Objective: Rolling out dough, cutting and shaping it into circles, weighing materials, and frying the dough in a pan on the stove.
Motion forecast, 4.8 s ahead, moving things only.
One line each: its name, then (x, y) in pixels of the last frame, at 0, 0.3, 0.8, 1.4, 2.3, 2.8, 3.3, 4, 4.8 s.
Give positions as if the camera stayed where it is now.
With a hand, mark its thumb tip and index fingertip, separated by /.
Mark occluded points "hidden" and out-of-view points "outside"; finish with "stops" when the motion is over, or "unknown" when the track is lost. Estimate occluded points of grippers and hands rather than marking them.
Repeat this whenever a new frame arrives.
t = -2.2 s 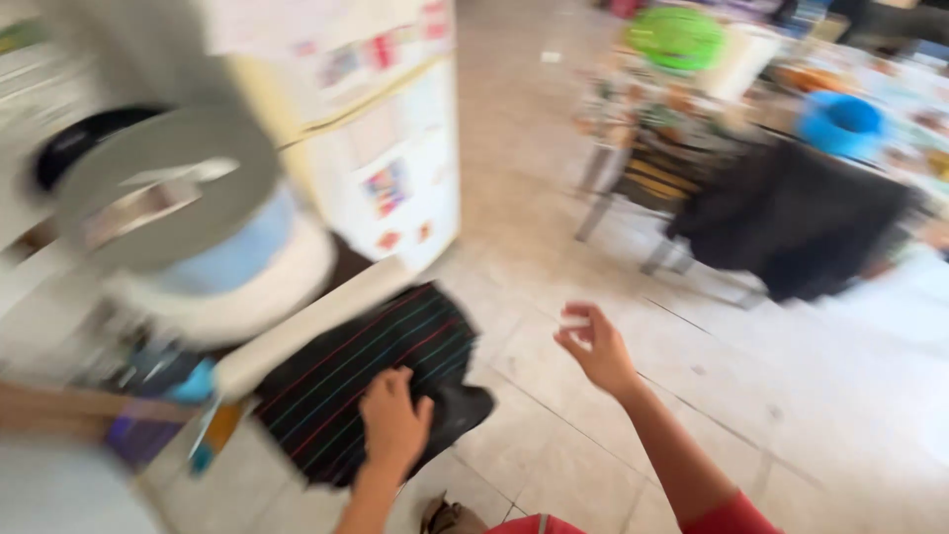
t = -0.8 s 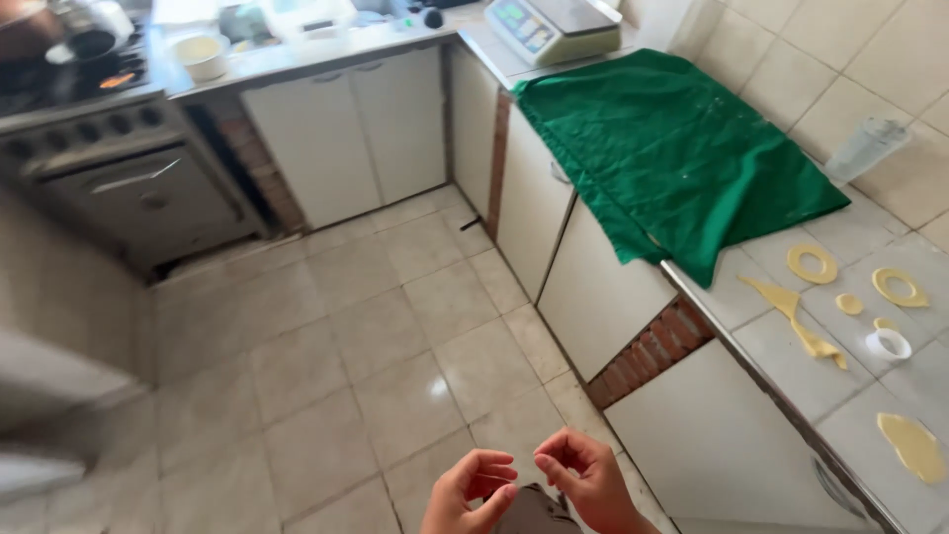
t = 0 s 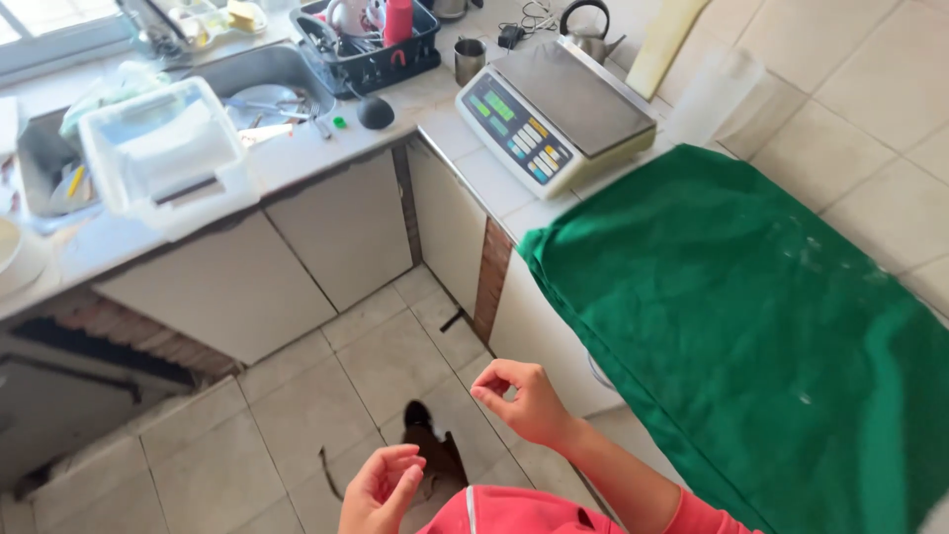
left hand: (417, 471)/(415, 450) (396, 295)/(398, 286) (436, 195)/(438, 184) (375, 167)/(378, 161) (449, 98)/(455, 87) (451, 122)/(459, 113) (449, 129)/(459, 120) (450, 130)/(457, 120) (443, 23)/(451, 15)
right hand: (476, 391)/(481, 391) (451, 260)/(457, 262) (431, 170)/(434, 164) (518, 191)/(551, 149) (517, 192)/(546, 155) (524, 192)/(549, 157) (525, 193)/(550, 160) (525, 193)/(550, 159) (454, 33)/(440, 16)

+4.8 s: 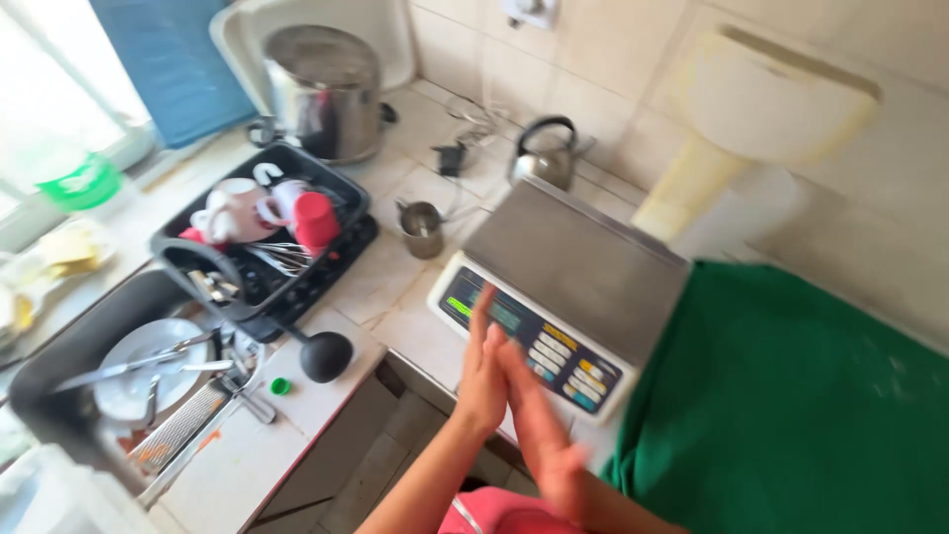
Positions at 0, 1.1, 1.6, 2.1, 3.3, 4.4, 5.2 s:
left hand: (507, 334)/(496, 287) outside outside outside outside unknown
right hand: (585, 438)/(510, 342) outside unknown

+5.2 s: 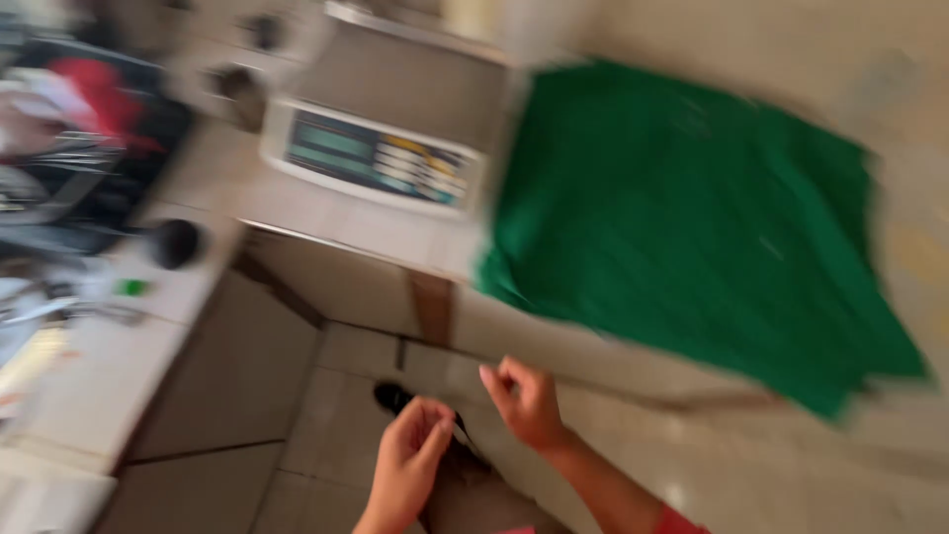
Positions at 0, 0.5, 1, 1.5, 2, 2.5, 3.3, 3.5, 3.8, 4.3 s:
white cabinet door with metal handle: hidden (710, 420) (677, 390) (692, 428) (748, 445) (793, 459) stops
wooden cutlery drawer: hidden hidden hidden (664, 427) (664, 427) (664, 427) (646, 374) (644, 379) (648, 391) (644, 390)
left hand: (452, 419)/(452, 419) (646, 519)/(644, 525) (638, 473)/(637, 472) (604, 455)/(605, 454) (618, 444)/(618, 445) (638, 439)/(638, 437) (626, 435)/(625, 432) (630, 434)/(630, 430) (633, 435)/(634, 430) (631, 459)/(630, 454)
right hand: (484, 372)/(507, 391) (708, 430)/(700, 434) (689, 358)/(685, 353) (719, 433)/(713, 419) unknown

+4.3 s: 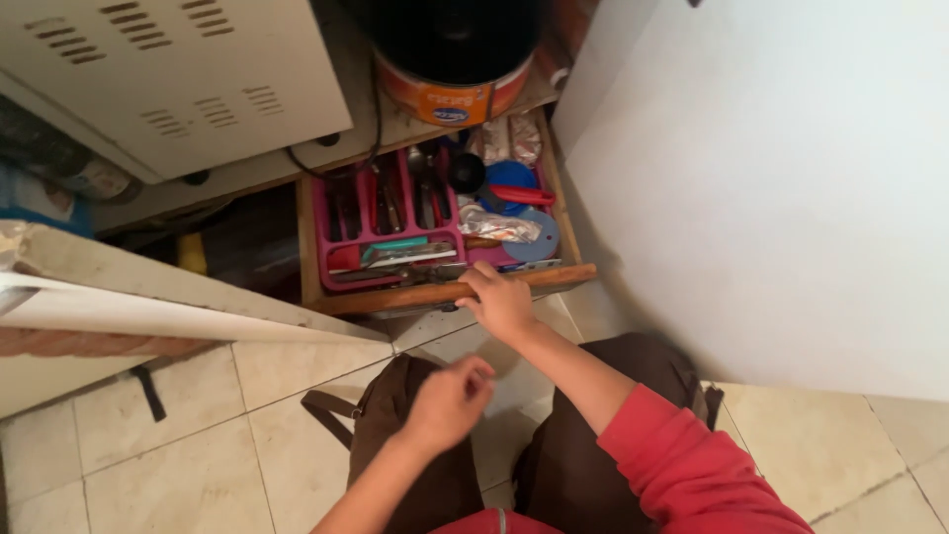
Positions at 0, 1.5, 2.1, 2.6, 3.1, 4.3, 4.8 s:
metal fork with dark handle: hidden hidden (416, 285) (431, 360) (422, 340) hidden hidden
white cabinet door with metal handle: (764, 193) (764, 193) (764, 193) (764, 193) (764, 193) (757, 243) hidden
white cabinet door with metal handle: (148, 297) (148, 297) (148, 297) (141, 291) (149, 307) outside outside
wooden cutlery drawer: (437, 225) (434, 231) (421, 208) (421, 218) (433, 219) outside outside
left hand: (487, 381)/(484, 370) (401, 238)/(395, 240) (415, 332)/(406, 328) (416, 369)/(389, 353) (404, 350)/(374, 336) (532, 330)/(501, 296) unknown
right hand: (457, 303)/(466, 282) (473, 322)/(477, 304) (446, 279)/(449, 259) (458, 286)/(453, 263) (456, 225)/(458, 200) outside unknown

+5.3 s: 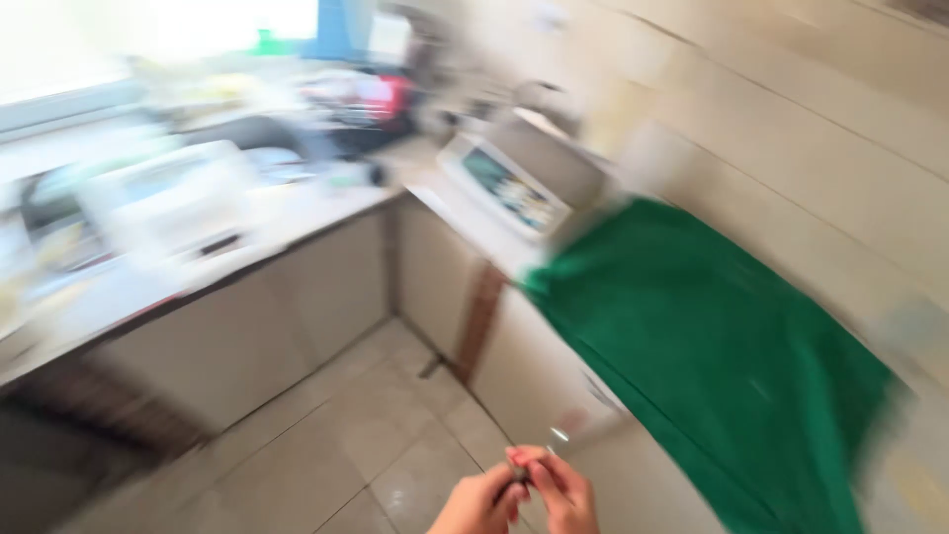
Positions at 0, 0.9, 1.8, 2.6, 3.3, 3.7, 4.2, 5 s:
metal fork with dark handle: (537, 457) outside outside outside stops
left hand: (518, 486)/(521, 484) outside outside outside outside outside outside outside
right hand: (534, 458)/(518, 459) outside outside outside outside outside outside outside

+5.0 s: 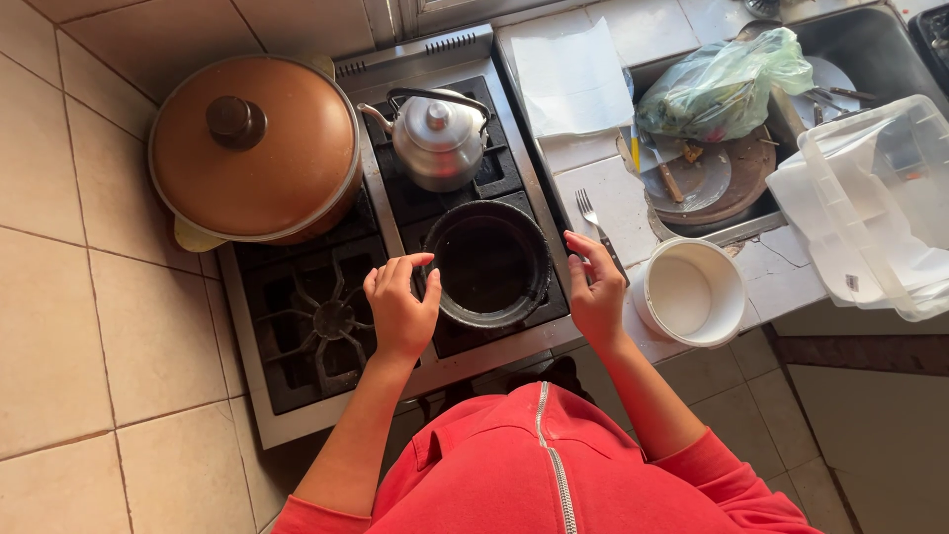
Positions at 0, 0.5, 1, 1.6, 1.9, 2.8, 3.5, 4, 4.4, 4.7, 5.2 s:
left hand: (436, 272)/(429, 259) (539, 352)/(532, 350) (814, 507)/(811, 492) outside outside outside outside outside outside outside outside
right hand: (574, 255)/(569, 234) (535, 345)/(537, 324) (824, 480)/(847, 454) outside outside outside outside outside outside outside outside

